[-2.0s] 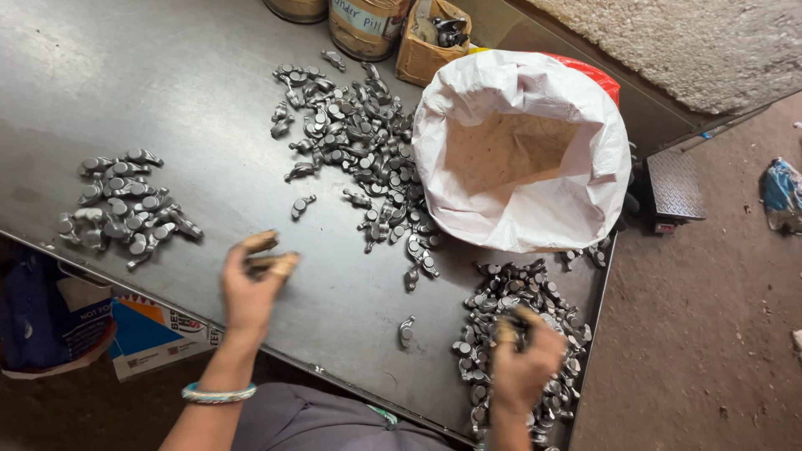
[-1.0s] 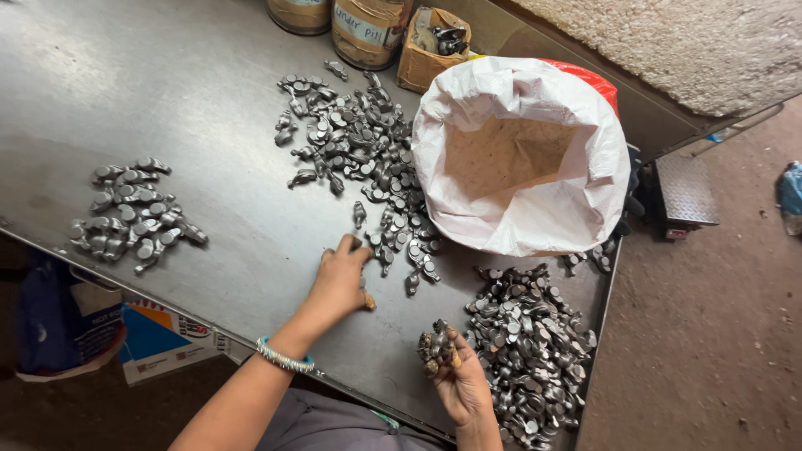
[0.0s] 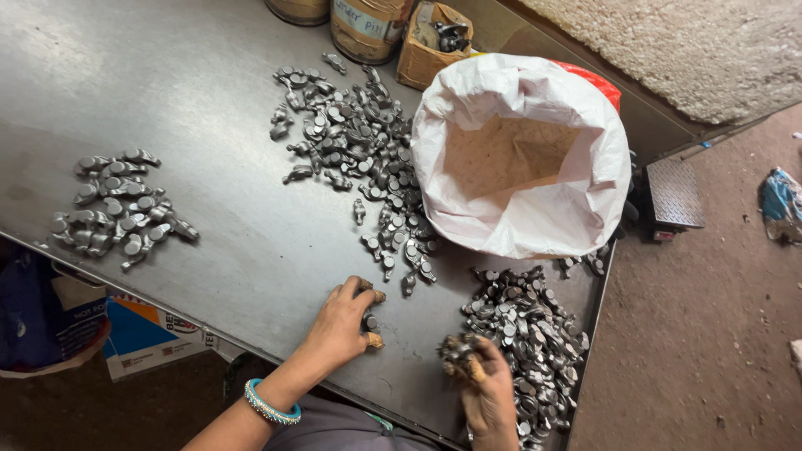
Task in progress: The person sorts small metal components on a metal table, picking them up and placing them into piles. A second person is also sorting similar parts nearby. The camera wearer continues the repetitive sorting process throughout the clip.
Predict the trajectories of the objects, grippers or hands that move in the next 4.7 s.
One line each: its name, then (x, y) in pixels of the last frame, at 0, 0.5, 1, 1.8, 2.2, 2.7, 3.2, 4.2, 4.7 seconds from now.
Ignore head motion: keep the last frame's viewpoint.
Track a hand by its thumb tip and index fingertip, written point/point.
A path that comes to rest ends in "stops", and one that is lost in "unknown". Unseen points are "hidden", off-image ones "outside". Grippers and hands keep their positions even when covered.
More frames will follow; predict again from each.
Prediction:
small steel rocker arm: (409, 282) (409, 282) (421, 300) (431, 349) (512, 347) hidden hidden hidden hidden
small steel rocker arm: hidden hidden hidden (409, 286) (409, 286) (409, 286) (456, 320) hidden hidden
left hand: (376, 340)/(380, 297) (374, 292)/(401, 218) (372, 308)/(390, 252) (397, 337)/(391, 310) (376, 326)/(373, 287) (367, 338)/(370, 297) (383, 347)/(378, 315) (368, 337)/(372, 285) (376, 351)/(384, 307)
right hand: (471, 356)/(475, 336) (492, 316)/(501, 299) (413, 311)/(427, 298) (446, 359)/(441, 331) (499, 357)/(513, 344) (421, 310)/(430, 286) (450, 326)/(464, 310) (415, 341)/(426, 317) (422, 352)/(438, 333)

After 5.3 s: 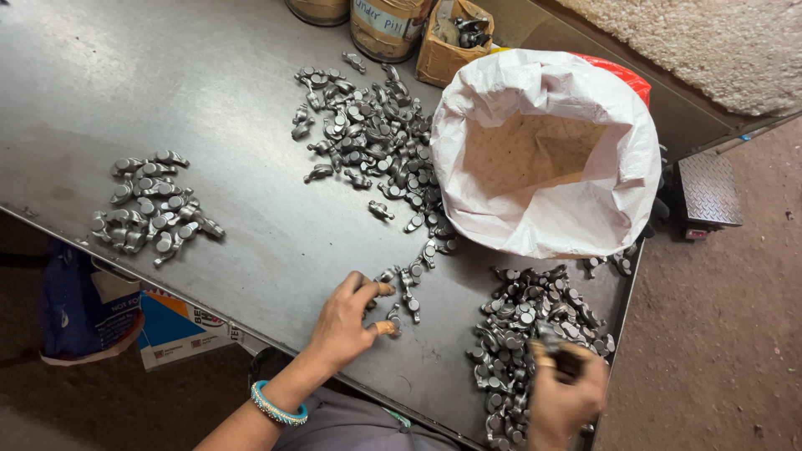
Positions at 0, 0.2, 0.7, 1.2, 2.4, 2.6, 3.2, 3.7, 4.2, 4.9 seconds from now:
small steel rocker arm: (412, 306) (412, 306) (425, 311) (443, 341) hidden hidden hidden hidden hidden hidden
small steel rocker arm: hidden hidden hidden (406, 279) (406, 279) (408, 277) (570, 335) hidden hidden hidden
small steel rocker arm: hidden hidden hidden hidden (386, 297) (386, 295) (391, 299) (410, 321) (423, 334) (419, 349)
left hand: (394, 329)/(389, 290) (385, 320)/(378, 274) (392, 336)/(392, 291) (402, 341)/(405, 299) (394, 314)/(383, 292) (392, 311)/(383, 286) (395, 310)/(384, 295) (393, 333)/(401, 316) (417, 344)/(410, 325) (420, 369)/(397, 349)
right hand: (540, 347)/(563, 347) (517, 335)/(542, 325) (426, 319)/(439, 287) (445, 353)/(458, 338) (434, 302)/(441, 289) (412, 294)/(423, 272) (564, 332)/(580, 334) (428, 328)/(436, 315) (446, 345)/(458, 333) (437, 339)/(445, 318)

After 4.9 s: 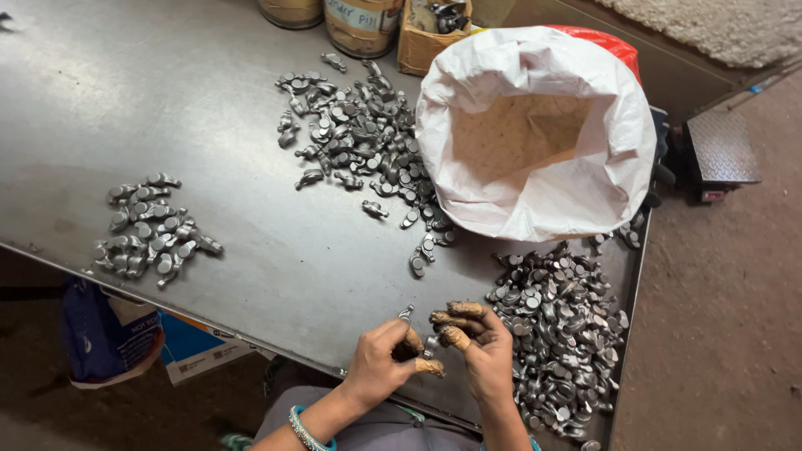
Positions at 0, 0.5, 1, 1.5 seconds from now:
small steel rocker arm: (432, 342) (429, 348) (411, 346) (402, 343)
left hand: (435, 363)/(410, 344) (436, 371)/(412, 347) (430, 362)/(399, 323) (409, 351)/(384, 324)
right hand: (450, 330)/(456, 309) (445, 335)/(450, 314) (436, 346)/(447, 317) (405, 363)/(419, 333)

